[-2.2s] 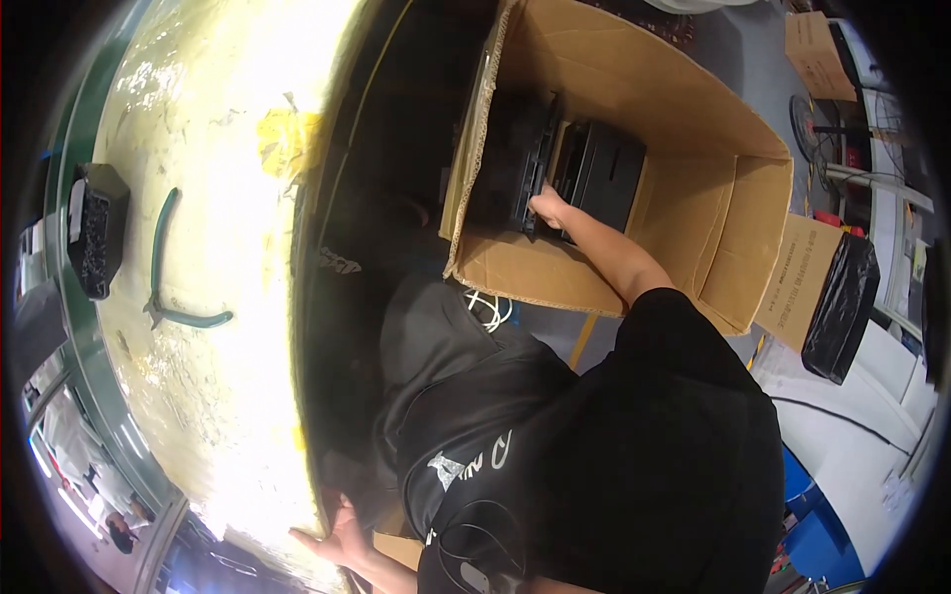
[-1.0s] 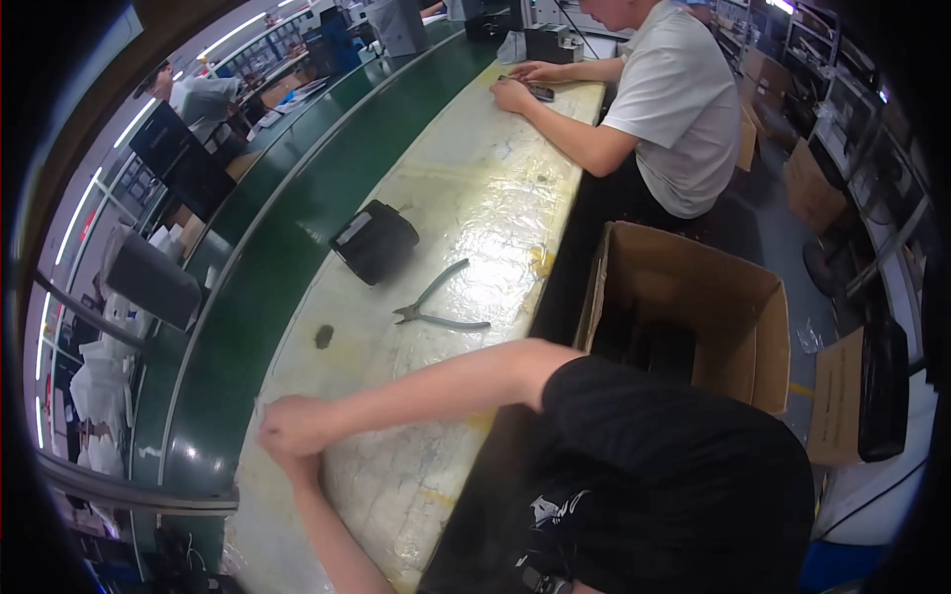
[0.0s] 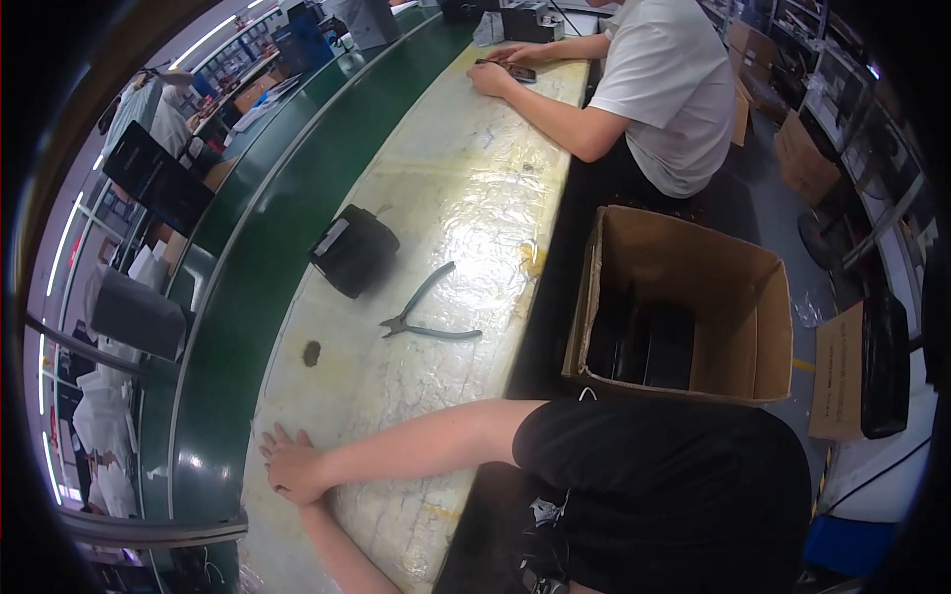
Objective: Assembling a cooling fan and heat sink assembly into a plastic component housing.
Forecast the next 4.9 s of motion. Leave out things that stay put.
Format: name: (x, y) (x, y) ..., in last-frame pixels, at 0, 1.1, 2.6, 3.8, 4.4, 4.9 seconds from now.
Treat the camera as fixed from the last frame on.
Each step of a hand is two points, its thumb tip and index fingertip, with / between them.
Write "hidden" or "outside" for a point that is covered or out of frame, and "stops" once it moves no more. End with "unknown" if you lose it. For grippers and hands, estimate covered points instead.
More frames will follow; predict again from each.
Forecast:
right hand: (284, 491)/(280, 485) (268, 509)/(235, 481) (267, 510)/(264, 483) (304, 534)/(308, 524) stops

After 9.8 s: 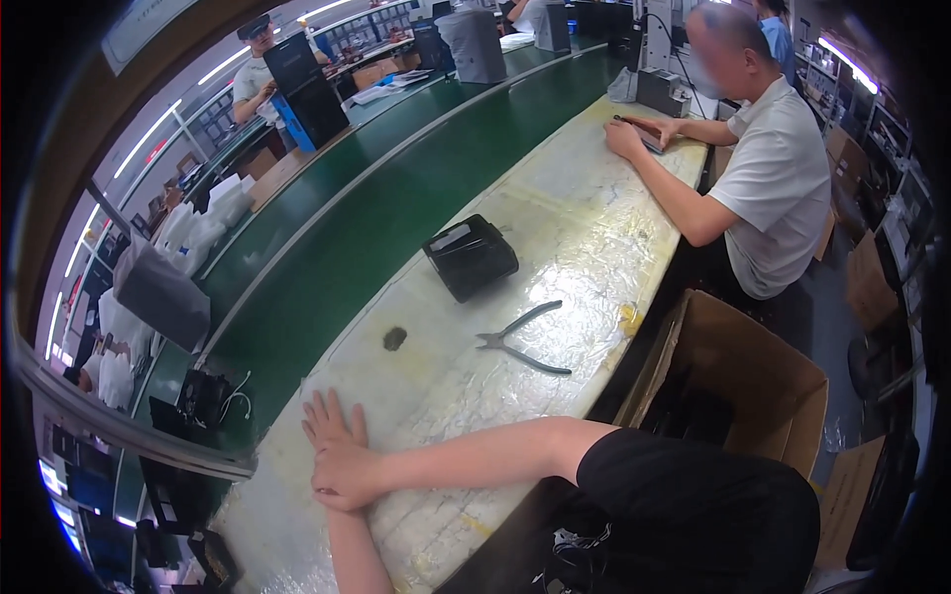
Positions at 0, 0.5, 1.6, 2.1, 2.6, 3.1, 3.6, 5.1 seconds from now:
black cooling fan and heat sink assembly: (204, 398) (204, 398) (215, 379) (214, 382) (275, 437) (432, 544) (459, 495) (431, 462)
left hand: (358, 416)/(329, 390) (364, 417)/(332, 392) (206, 381)/(215, 382) (204, 374)/(212, 370) (281, 462)/(240, 444) (437, 575)/(401, 548) (396, 533)/(388, 511) (388, 506)/(373, 488)
right hand: (323, 501)/(332, 492) (326, 500)/(336, 493) (314, 434)/(325, 443) (312, 440)/(320, 445) (291, 387)/(245, 294) (482, 493)/(425, 420) (470, 451)/(448, 396) (464, 237)/(462, 233)

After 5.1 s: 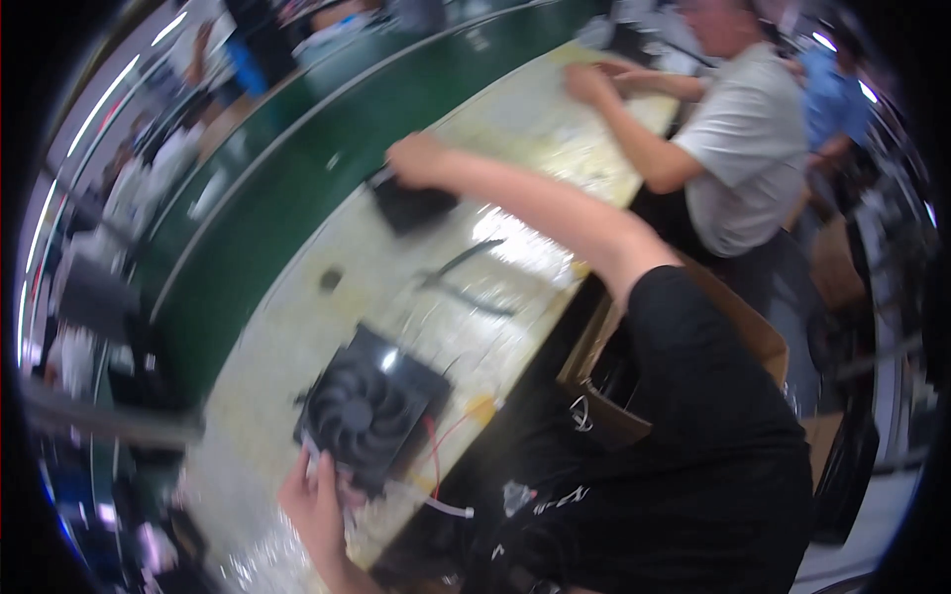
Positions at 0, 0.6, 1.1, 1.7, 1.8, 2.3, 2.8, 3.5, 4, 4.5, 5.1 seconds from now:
black cooling fan and heat sink assembly: (369, 411) (360, 406) (375, 405) (352, 422) (351, 421) (351, 431) (359, 429) stops
thin black zip tie: hidden hidden (343, 218) (333, 460) (333, 461) (325, 461) (283, 410) (297, 423) hidden hidden (335, 456)
left hand: (329, 460)/(314, 441) (318, 464)/(310, 444) (335, 467)/(312, 449) (334, 465)/(338, 458) (332, 465)/(336, 458) (324, 467)/(332, 457) (333, 473)/(327, 455) (335, 476)/(330, 456) (335, 476)/(331, 456) (363, 484)/(352, 461) (341, 479)/(343, 460)
right hand: (409, 173)/(407, 168) (405, 172)/(402, 171) (362, 229)/(364, 222) (347, 457)/(335, 448) (347, 454)/(335, 448) (323, 443)/(312, 440) (285, 416)/(280, 411) (279, 416)/(286, 413) (286, 424)/(295, 421) (330, 448)/(330, 433) (339, 447)/(332, 440)

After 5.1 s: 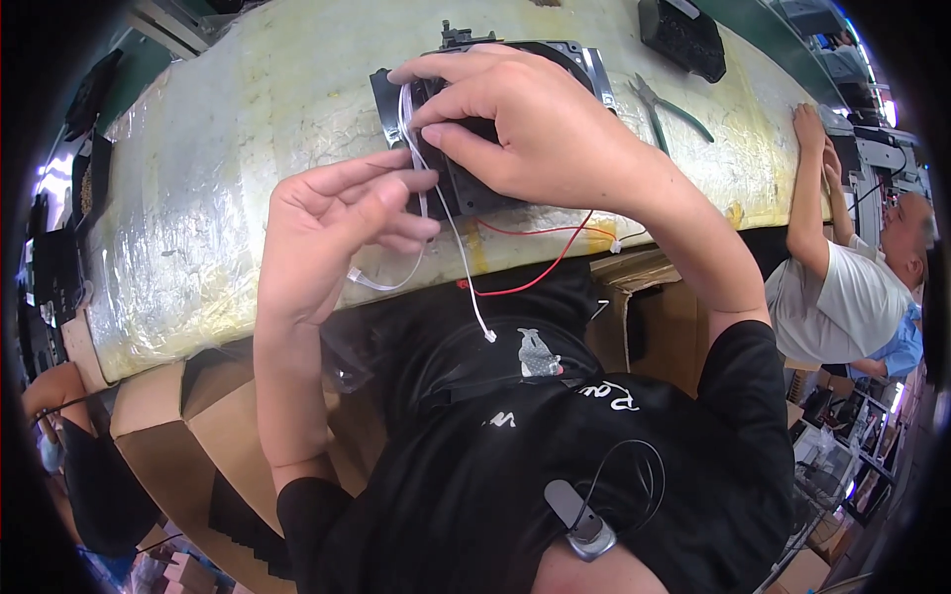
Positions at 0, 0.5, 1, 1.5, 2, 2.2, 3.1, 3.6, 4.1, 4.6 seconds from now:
black cooling fan and heat sink assembly: (493, 137) (493, 139) (494, 126) (507, 117) (518, 123) (514, 125) (480, 126) (493, 123) (515, 122) (515, 122)
green-handled cutting pliers: (660, 108) (660, 108) (660, 108) (660, 108) (660, 108) (660, 108) (485, 156) (480, 159) (725, 114) (653, 121)
thin black zip tie: (416, 141) (418, 156) (411, 143) (420, 170) (413, 154) (410, 162) (376, 154) (398, 153) hidden hidden
left hand: (395, 177)/(410, 157) (410, 179)/(405, 150) (410, 169)/(398, 141) (419, 185)/(414, 158) (397, 182)/(404, 157) (411, 178)/(414, 152) (388, 159)/(386, 165) (406, 159)/(400, 164) (257, 334)/(260, 330) (312, 314)/(305, 307)
right hand: (441, 133)/(432, 119) (446, 136)/(435, 124) (446, 134)/(430, 125) (456, 169)/(441, 161) (478, 157)/(475, 140) (647, 115)/(665, 88) (563, 158)/(524, 118) (570, 179)/(509, 133) (682, 134)/(688, 97) (636, 133)/(653, 102)

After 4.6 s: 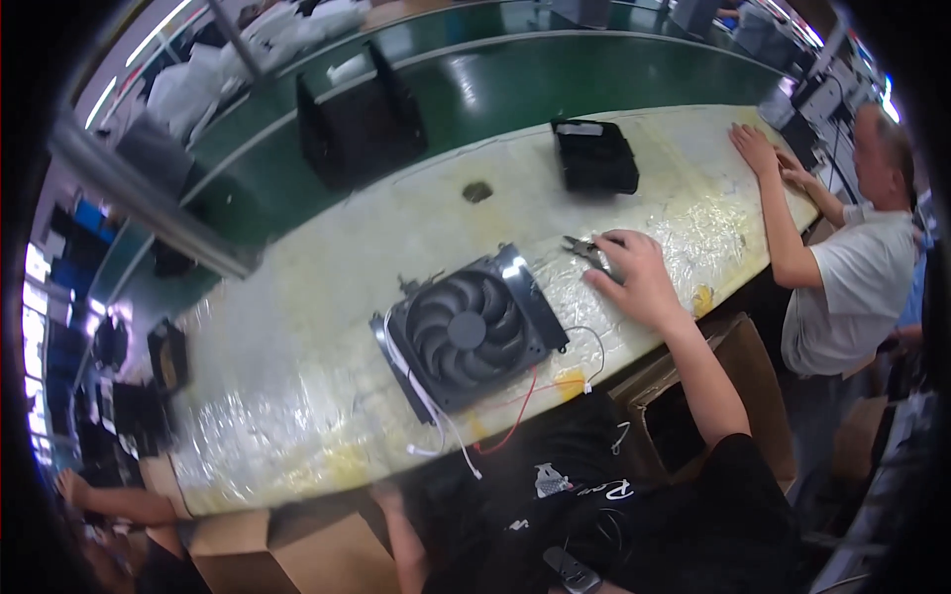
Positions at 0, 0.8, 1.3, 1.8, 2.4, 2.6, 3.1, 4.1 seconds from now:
black cooling fan and heat sink assembly: (467, 331) (467, 331) (455, 327) (485, 372) (622, 336) (594, 342) (539, 373) (463, 340)
black plastic housing: (361, 131) (361, 131) (369, 114) (341, 236) (393, 317) (369, 309) (377, 311) (375, 315)
green-handled cutting pliers: (599, 257) (619, 235) stops
left hand: (379, 481)/(373, 476) (277, 127)/(294, 146) (316, 91)/(341, 89) (250, 237)/(285, 219) (300, 369)/(320, 336) (287, 340)/(312, 319) (318, 382)/(331, 356) (320, 395)/(329, 359)
right hand: (588, 276)/(591, 242) (550, 348)/(554, 299) (423, 390)/(396, 344) (530, 434)/(507, 357) (704, 344)/(666, 295) (694, 325)/(657, 320) (625, 324)/(555, 303) (528, 311)/(485, 292)

